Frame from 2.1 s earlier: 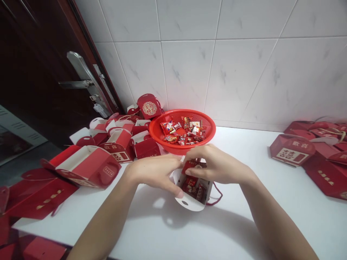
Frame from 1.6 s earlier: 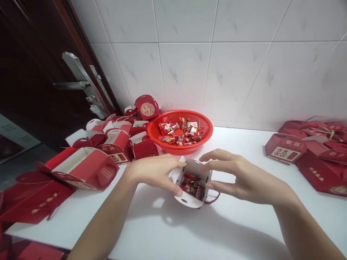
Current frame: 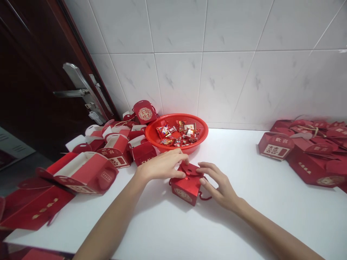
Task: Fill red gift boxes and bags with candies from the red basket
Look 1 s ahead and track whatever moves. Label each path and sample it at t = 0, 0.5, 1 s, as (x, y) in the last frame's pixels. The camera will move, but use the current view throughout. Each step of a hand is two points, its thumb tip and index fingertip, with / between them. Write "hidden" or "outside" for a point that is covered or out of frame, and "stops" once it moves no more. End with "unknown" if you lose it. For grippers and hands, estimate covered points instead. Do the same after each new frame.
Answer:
small red gift box with round gold emblem: (187, 185) (188, 185) (203, 179)
left hand: (186, 175)/(185, 169) (188, 178)/(186, 172) (194, 170)/(198, 163)
right hand: (202, 178)/(197, 173) (205, 172)/(204, 168) (202, 160)/(202, 157)

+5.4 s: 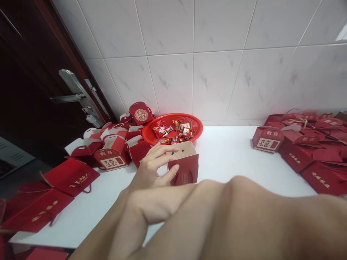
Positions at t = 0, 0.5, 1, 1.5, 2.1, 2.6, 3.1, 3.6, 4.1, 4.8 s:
red gift box with gold characters and cord handles: (183, 164) (183, 171) (185, 171) (185, 169) (182, 166) stops
left hand: (176, 163)/(179, 164) (176, 173)/(183, 173) (177, 178)/(180, 174) (179, 180)/(176, 159) (171, 136)/(174, 134) (174, 148)/(181, 138) (177, 138)/(179, 139) (184, 144)/(188, 135) unknown

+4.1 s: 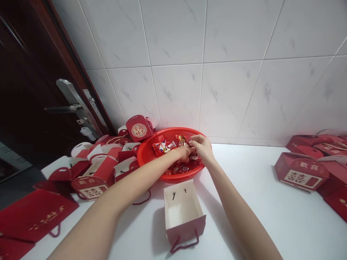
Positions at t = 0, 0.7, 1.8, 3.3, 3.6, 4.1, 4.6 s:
handful of wrapped candies: hidden (182, 146) (188, 145) (203, 137) stops
right hand: (191, 142)/(190, 139) (186, 146)/(186, 142) (188, 149)/(188, 142) (200, 133)/(200, 133) stops

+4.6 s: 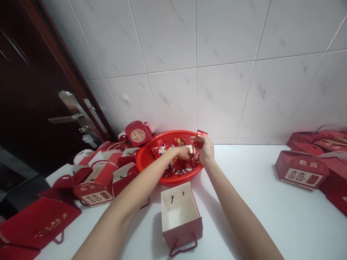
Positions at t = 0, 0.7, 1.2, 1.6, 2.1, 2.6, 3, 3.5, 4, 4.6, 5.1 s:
handful of wrapped candies: (200, 139) (195, 140) (200, 138) (202, 139) (199, 141) (199, 141) (199, 141) (200, 141) (199, 141) (169, 214) (164, 201)
right hand: (199, 136)/(197, 136) (190, 137)/(192, 135) (197, 136)/(200, 135) (197, 136)/(201, 135) (193, 135)/(196, 135) (193, 135)/(197, 135) (192, 136)/(196, 135) (192, 136)/(195, 136) (190, 140)/(190, 136) (178, 209)/(173, 213) (171, 201)/(168, 202)

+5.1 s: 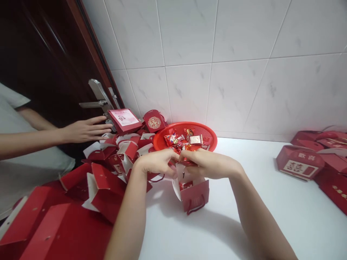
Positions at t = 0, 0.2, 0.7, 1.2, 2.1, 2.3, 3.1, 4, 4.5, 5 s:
red gift box with gold characters and cord handles: (192, 189) (192, 189) (193, 188) (201, 189) (201, 188) (201, 189) (197, 190) (198, 197) stops
handful of wrapped candies: (186, 165) (181, 173) (190, 187) (190, 187) hidden hidden hidden hidden hidden hidden
left hand: (175, 176)/(181, 174) (173, 176)/(181, 175) (177, 177)/(191, 170) (182, 178)/(196, 166) (195, 179)/(205, 169) (205, 185)/(206, 181) (195, 181)/(197, 171) (196, 191)/(196, 175) (197, 192)/(195, 174) (195, 188)/(194, 174)
right hand: (188, 169)/(186, 170) (184, 179)/(184, 180) (191, 175)/(183, 170) (215, 193)/(211, 181) (209, 178)/(201, 168) (209, 177)/(202, 171) (203, 185)/(197, 180) (206, 187)/(199, 170) (215, 201)/(205, 172) (221, 179)/(216, 165)

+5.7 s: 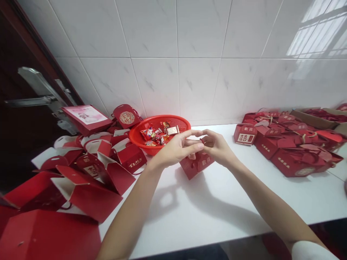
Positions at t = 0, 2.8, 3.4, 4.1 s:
red gift box with gold characters and cord handles: (196, 160) (254, 148) stops
red gift bag with oblong window: (50, 237) (169, 160) (182, 173) (181, 177)
right hand: (194, 145)/(195, 138) (166, 128)/(167, 125) (183, 148)/(178, 144) unknown

